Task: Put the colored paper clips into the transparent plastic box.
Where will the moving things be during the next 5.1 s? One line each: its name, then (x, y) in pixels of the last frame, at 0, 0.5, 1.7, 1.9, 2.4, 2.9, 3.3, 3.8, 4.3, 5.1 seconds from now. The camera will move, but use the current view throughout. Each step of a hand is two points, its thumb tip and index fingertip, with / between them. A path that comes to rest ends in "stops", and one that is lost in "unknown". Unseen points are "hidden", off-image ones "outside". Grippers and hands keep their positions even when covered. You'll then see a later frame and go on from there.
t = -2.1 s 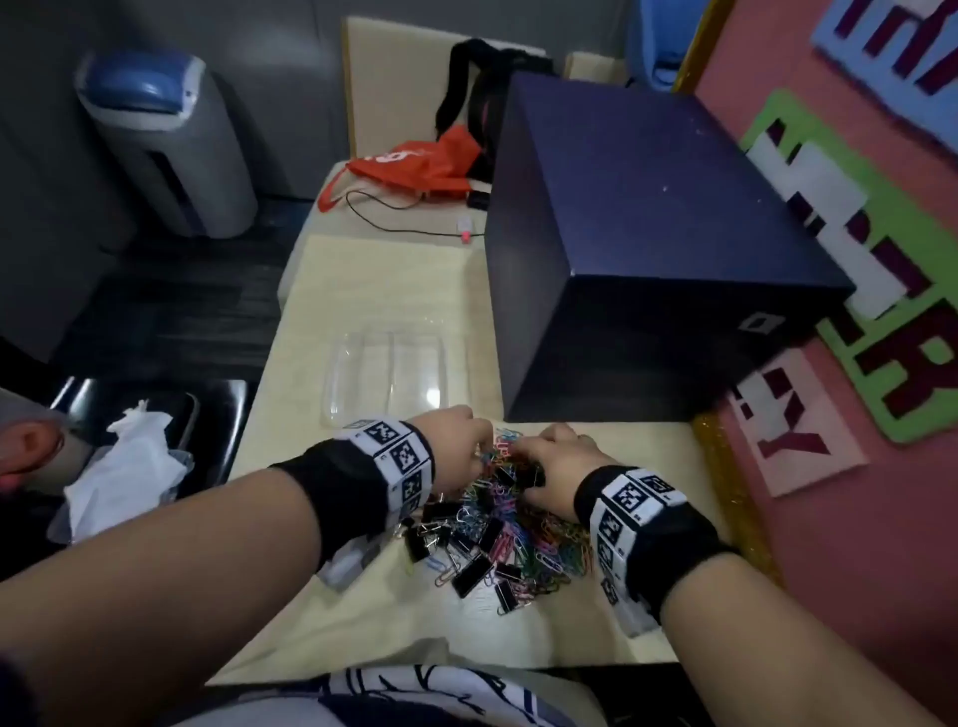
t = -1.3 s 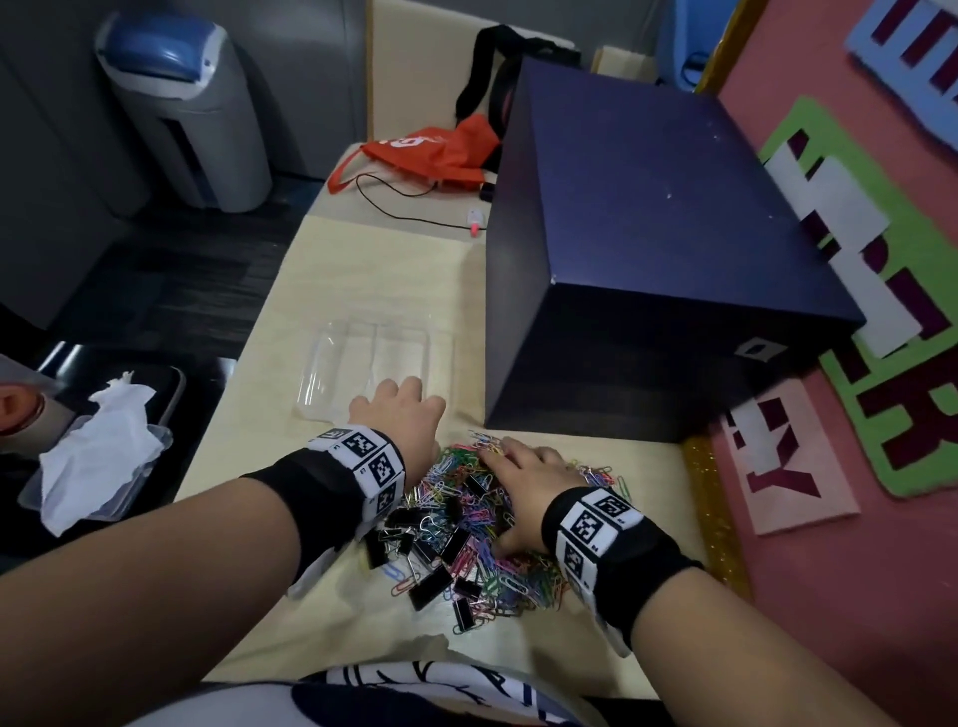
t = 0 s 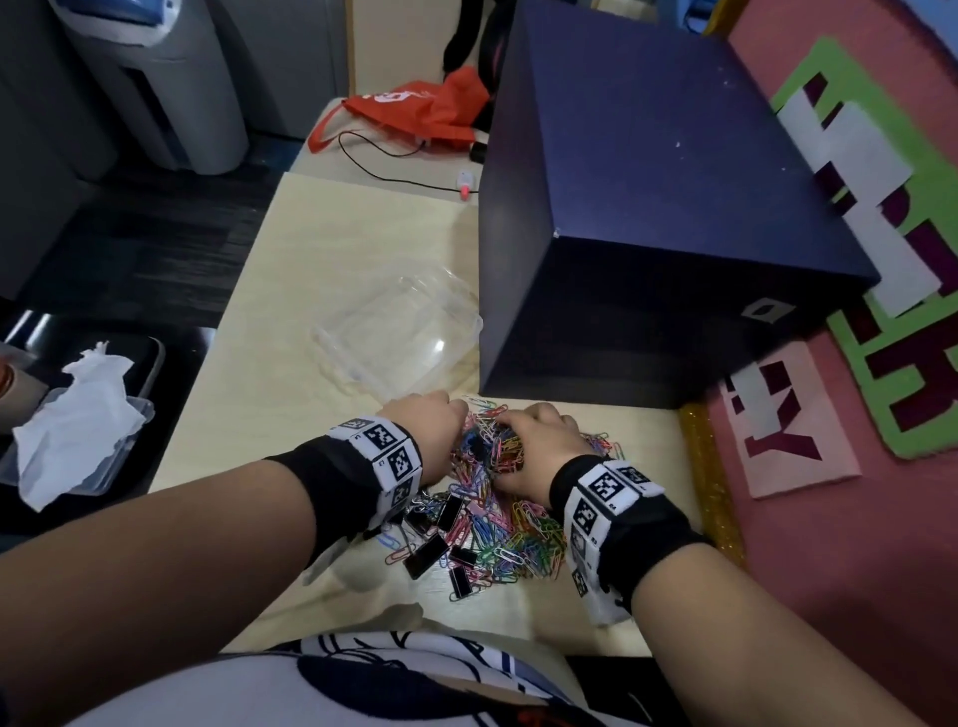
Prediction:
bunch of colored paper clips: (491, 445) (480, 426) (381, 371) (368, 363) stops
heap of colored paper clips: (501, 525) (501, 525) (501, 525) (501, 525) (501, 525) (476, 502) (478, 492) (509, 493) (483, 477) (476, 468)
left hand: (441, 450)/(450, 423) (460, 426)/(458, 405) (341, 361)/(378, 345) (341, 365)/(376, 348) (307, 351)/(349, 334) (419, 376)/(435, 363) (427, 448)/(454, 427) (473, 482)/(485, 423) (452, 447)/(468, 432) (386, 351)/(391, 335)
right hand: (496, 475)/(498, 414) (536, 451)/(512, 425) (442, 381)/(420, 372) (412, 360)/(402, 330) (419, 418)/(442, 379) (475, 439)/(472, 410) (481, 478)/(483, 443) (549, 412)/(540, 389) (490, 488)/(482, 423) (491, 435)/(488, 410)

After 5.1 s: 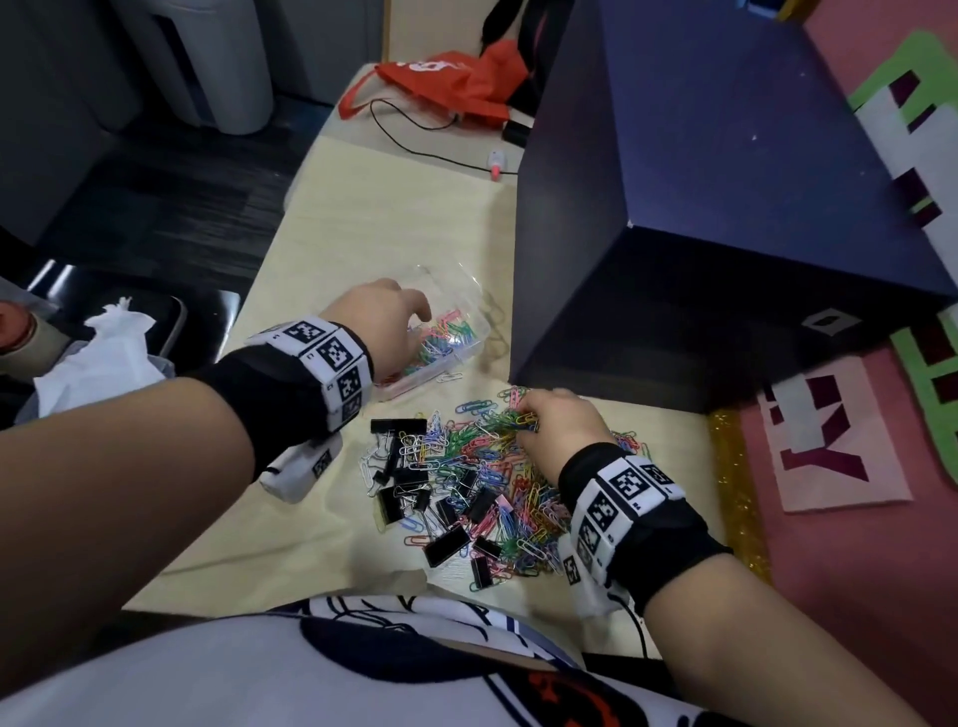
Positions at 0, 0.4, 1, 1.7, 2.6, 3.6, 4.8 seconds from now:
heap of colored paper clips: (501, 457) (470, 360) (501, 503) (501, 503) (511, 467) (481, 470) (533, 495)
left hand: (421, 331)/(426, 315) (431, 385)/(436, 381) (440, 396)/(433, 328) (481, 423)/(490, 391) (488, 431)/(487, 411) (433, 360)/(454, 335) (454, 481)/(462, 461)
right hand: (521, 425)/(518, 400) (484, 373)/(474, 353) (461, 421)/(453, 399) (533, 445)/(503, 402) (544, 445)/(531, 432) (479, 357)/(468, 351) (621, 481)/(616, 454)

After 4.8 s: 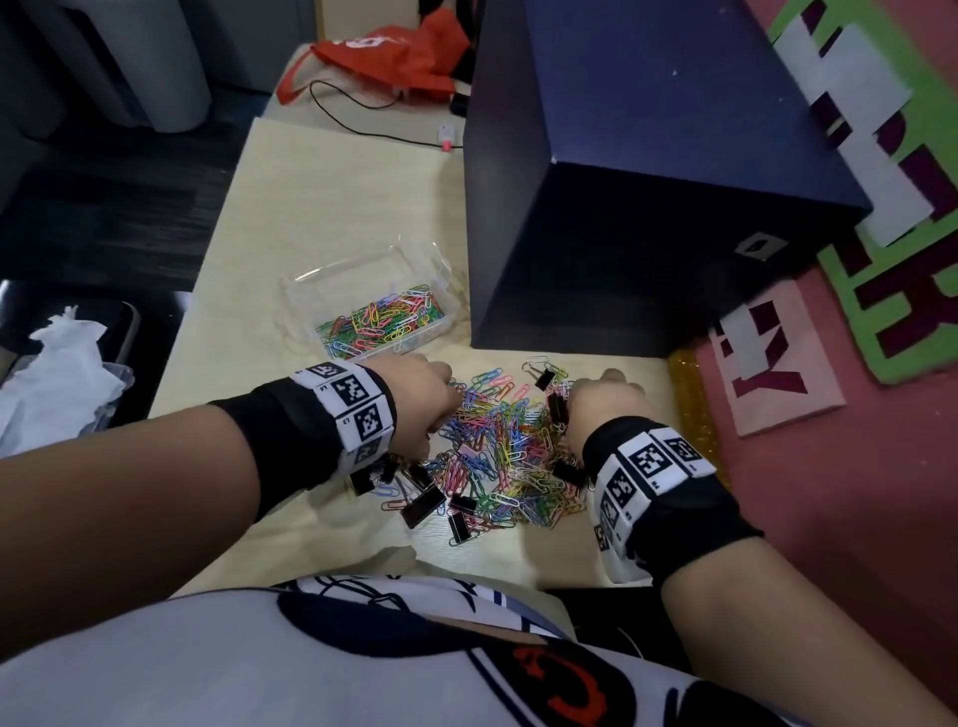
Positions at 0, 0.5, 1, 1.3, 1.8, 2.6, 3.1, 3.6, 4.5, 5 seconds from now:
heap of colored paper clips: (501, 447) (487, 437) (482, 436) (472, 431) (484, 427) (465, 391) (439, 429) (439, 429) (464, 444) (466, 456)
left hand: (424, 444)/(430, 424) (460, 461)/(482, 393) (469, 431)/(469, 423) (444, 396)/(432, 385) (468, 438)/(469, 392) (448, 347)/(450, 331) (354, 291)/(374, 285) (360, 340)/(359, 347) (413, 427)/(427, 404) (430, 370)/(429, 348)
right hand: (586, 425)/(581, 402) (497, 476)/(502, 392) (502, 468)/(495, 395) (500, 468)/(497, 390) (506, 452)/(503, 401) (492, 387)/(487, 379) (387, 292)/(401, 279) (446, 351)/(418, 326) (505, 426)/(464, 408) (488, 461)/(475, 410)

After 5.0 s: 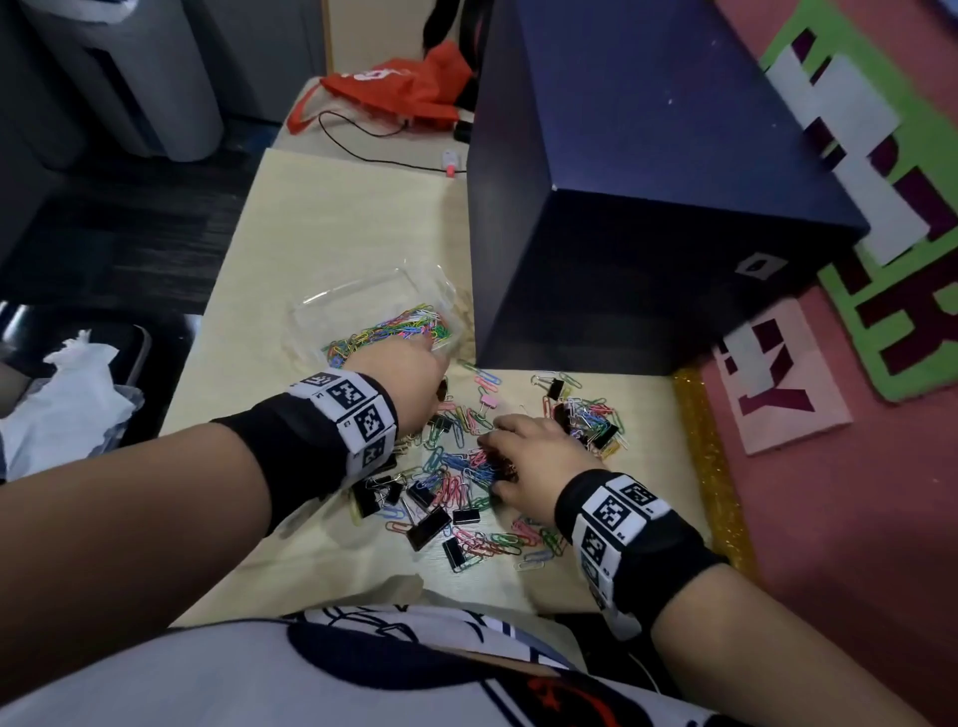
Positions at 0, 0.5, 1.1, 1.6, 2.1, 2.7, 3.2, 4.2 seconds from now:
heap of colored paper clips: (472, 477) (478, 477) (499, 467) (535, 474) (552, 470) (552, 470) (552, 470) (535, 478)
black binder clip: (563, 417) (563, 417) (563, 417) (563, 417) (563, 417) (610, 440) (628, 412) (653, 392)
black binder clip: (605, 436) (605, 436) (587, 448) (574, 458) (590, 440) hidden hidden (660, 423)
left hand: (435, 390)/(434, 368) (437, 417)/(455, 399) (471, 431)/(475, 419) (496, 476)/(521, 444) (521, 456)/(526, 428) (523, 430)/(538, 415) (534, 406)/(544, 381) (512, 447)/(518, 433)
right hand: (493, 481)/(480, 430) (492, 465)/(481, 439) (543, 436)/(504, 424) (571, 471)/(604, 443) (583, 438)/(598, 446) (592, 450)/(610, 426) (624, 415)/(627, 402) (565, 471)/(543, 428)

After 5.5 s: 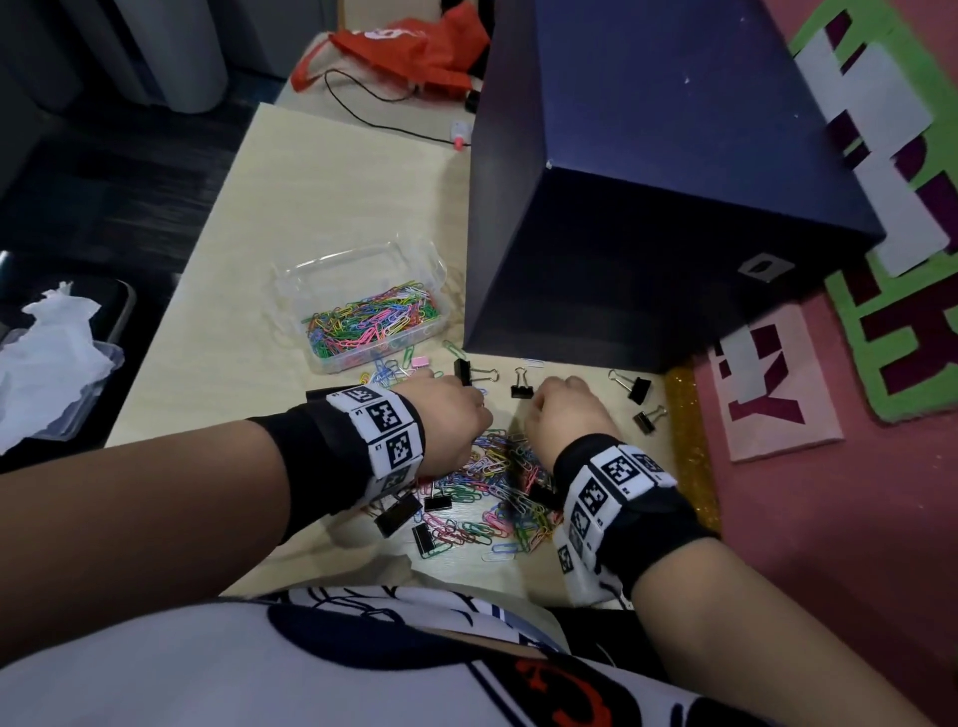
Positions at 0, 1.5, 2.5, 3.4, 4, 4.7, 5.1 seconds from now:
transparent plastic box: (364, 304) (364, 304) (364, 304) (364, 304) (364, 304) (370, 312) (377, 322)
heap of colored paper clips: (494, 480) (494, 480) (510, 486) (492, 474) (474, 446) (440, 434) (467, 439)
small black binder clip: (521, 391) (627, 380) stops
left hand: (475, 437)/(476, 423) (487, 462)/(511, 428) (484, 459)/(496, 422) (433, 517)/(479, 431) (457, 457)/(465, 409) (368, 363)/(378, 362) (455, 446)/(453, 407)
right hand: (537, 409)/(539, 398) (523, 483)/(564, 486) (559, 494)/(577, 454) (513, 542)/(550, 462) (477, 466)/(491, 419) (467, 452)/(480, 409) (501, 445)/(483, 415)

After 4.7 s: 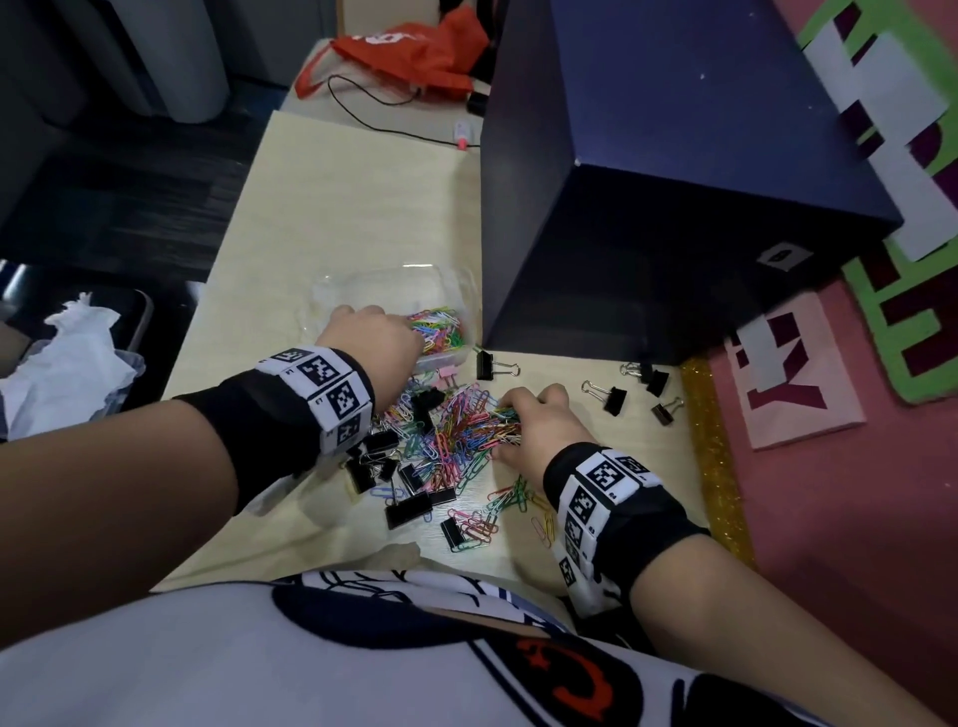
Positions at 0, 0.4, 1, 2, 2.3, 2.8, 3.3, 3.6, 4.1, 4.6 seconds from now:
heap of colored paper clips: (467, 429) (495, 432) (508, 428) (426, 352) (456, 438) (456, 438) (497, 451) (500, 447) (479, 453) (484, 453)
small black binder clip: hidden hidden hidden hidden hidden hidden hidden hidden (513, 373) (562, 373)
left hand: (393, 362)/(402, 361) (482, 440)/(477, 403) (474, 415)/(471, 408) (399, 354)/(430, 335) (386, 355)/(377, 355) (433, 367)/(424, 355) (443, 500)/(451, 473) (438, 487)/(450, 472) (510, 386)/(521, 356) (448, 445)/(467, 416)
right hand: (492, 446)/(501, 404) (525, 439)/(505, 411) (541, 423)/(532, 403) (463, 356)/(432, 337) (480, 376)/(438, 347) (539, 448)/(526, 410) (550, 518)/(552, 504) (541, 440)/(547, 438) (544, 446)/(527, 425) (480, 481)/(491, 423)

